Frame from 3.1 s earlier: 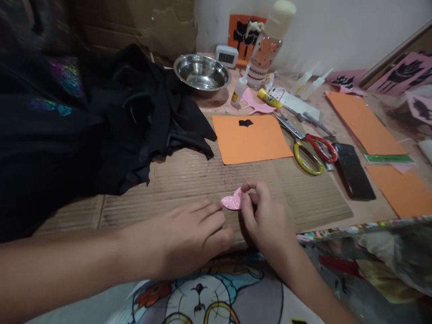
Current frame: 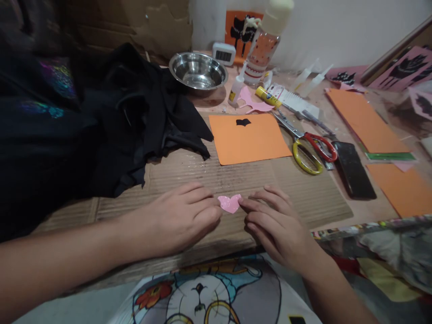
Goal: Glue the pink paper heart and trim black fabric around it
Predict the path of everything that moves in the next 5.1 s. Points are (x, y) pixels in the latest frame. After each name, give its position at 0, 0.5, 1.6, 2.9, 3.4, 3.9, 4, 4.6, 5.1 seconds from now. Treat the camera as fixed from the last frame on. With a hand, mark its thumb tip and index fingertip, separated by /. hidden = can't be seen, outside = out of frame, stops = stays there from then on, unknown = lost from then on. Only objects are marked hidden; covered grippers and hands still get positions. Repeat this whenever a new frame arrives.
pink paper heart: (229, 203) (229, 203) (226, 193) (230, 197) stops
plain black fabric scrap: (192, 121) (192, 121) (192, 121) (192, 121) (192, 121) (188, 118) (193, 115) (194, 116) (162, 62)
left hand: (213, 218)/(214, 220) (215, 219)/(215, 221) (211, 207)/(214, 207) (136, 87)/(143, 108) (180, 109)/(171, 107) (179, 124)/(180, 116) (180, 120)/(183, 115) (192, 115)/(194, 105) outside/(164, 27)
right hand: (249, 222)/(245, 225) (251, 227)/(246, 229) (239, 212)/(229, 206) (276, 196)/(267, 204) unknown

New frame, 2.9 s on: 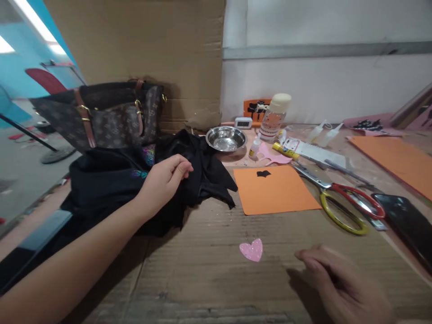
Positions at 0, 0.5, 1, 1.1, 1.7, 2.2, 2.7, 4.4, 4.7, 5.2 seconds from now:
plain black fabric scrap: (215, 173) (215, 173) (217, 173) (221, 171) (222, 171) (207, 154) (221, 214) outside (263, 292) (264, 288)
left hand: (190, 164)/(192, 173) (212, 167)/(206, 165) (210, 177)/(211, 171) (211, 174)/(214, 171) (221, 170)/(222, 163) (213, 116)/(209, 134) (243, 143)/(229, 159) (243, 301)/(238, 312) (228, 256)/(225, 256) (226, 258)/(223, 261)

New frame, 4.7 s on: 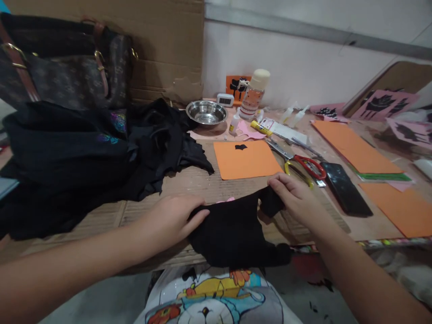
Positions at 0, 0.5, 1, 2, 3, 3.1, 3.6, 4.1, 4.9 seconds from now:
pink paper heart: (230, 199) (230, 199) hidden hidden hidden hidden hidden hidden (229, 188)
plain black fabric scrap: (233, 232) (234, 229) (228, 223) (229, 224) (232, 223) (230, 222) (238, 204) (242, 196) (248, 188)
left hand: (204, 210)/(202, 213) (203, 213)/(201, 217) (198, 201)/(201, 188) (205, 244)/(211, 209) (208, 230)/(212, 224) (213, 233)/(209, 239) (221, 199)/(214, 208) (225, 189)/(221, 195) (226, 191)/(223, 187)
right hand: (266, 176)/(269, 191) (267, 175)/(271, 189) (273, 160)/(269, 156) (255, 251)/(239, 209) (247, 247)/(237, 206) (250, 248)/(240, 213) (258, 213)/(257, 225) (256, 181)/(253, 191) (245, 178)/(246, 181)

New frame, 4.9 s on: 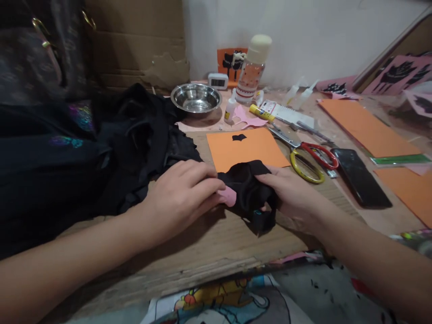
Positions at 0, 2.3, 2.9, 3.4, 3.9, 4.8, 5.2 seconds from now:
pink paper heart: (227, 195) (221, 205) (222, 204) (220, 203) (215, 209) (222, 221) (222, 221)
plain black fabric scrap: (251, 191) hidden (239, 251) (268, 193) (308, 118) hidden hidden
black fabric piece with teal mark: hidden hidden hidden hidden hidden (193, 137) (183, 84)
left hand: (223, 199)/(220, 193) (214, 198)/(209, 198) (215, 198)/(209, 197) (213, 198)/(209, 198) (204, 205)/(206, 210) (210, 220)/(214, 219) (209, 220)/(214, 220)

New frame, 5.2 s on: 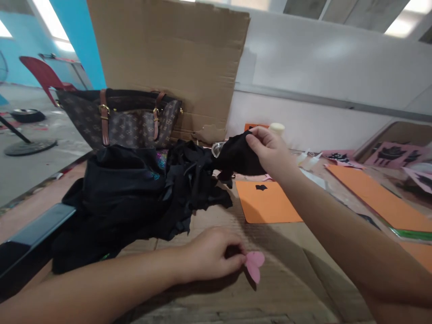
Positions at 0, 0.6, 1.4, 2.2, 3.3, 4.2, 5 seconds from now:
pink paper heart: (254, 265) (254, 265) (254, 268) (243, 236) hidden hidden hidden
black fabric piece with teal mark: (240, 157) (297, 162) (272, 187) (301, 318) (256, 249) (255, 247) (256, 242)
left hand: (243, 261)/(246, 262) (239, 261)/(247, 264) (240, 264)/(247, 268) (235, 234)/(232, 233) (234, 231)/(231, 224) (237, 286)/(236, 239) (222, 305)/(237, 247)
right hand: (245, 137)/(242, 142) (303, 80)/(307, 93) (261, 134)/(260, 152) (271, 260)/(262, 251) (255, 256)/(245, 242) (278, 292)/(257, 246) (274, 281)/(254, 238)

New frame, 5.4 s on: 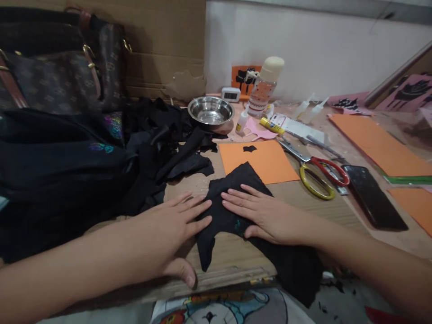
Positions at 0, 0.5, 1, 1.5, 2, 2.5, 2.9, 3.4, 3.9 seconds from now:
left hand: (194, 287)/(211, 221) (211, 209)/(221, 213) (213, 214)/(219, 223) (234, 265)/(230, 266) (223, 235)/(203, 240) (218, 237)/(224, 195) (216, 237)/(228, 197) stops
right hand: (242, 238)/(222, 204) (246, 236)/(226, 201) (245, 231)/(228, 203) (245, 229)/(229, 202) (246, 229)/(228, 204) (249, 243)/(229, 200) (249, 244)/(231, 199) (249, 241)/(230, 199) (250, 236)/(232, 199)

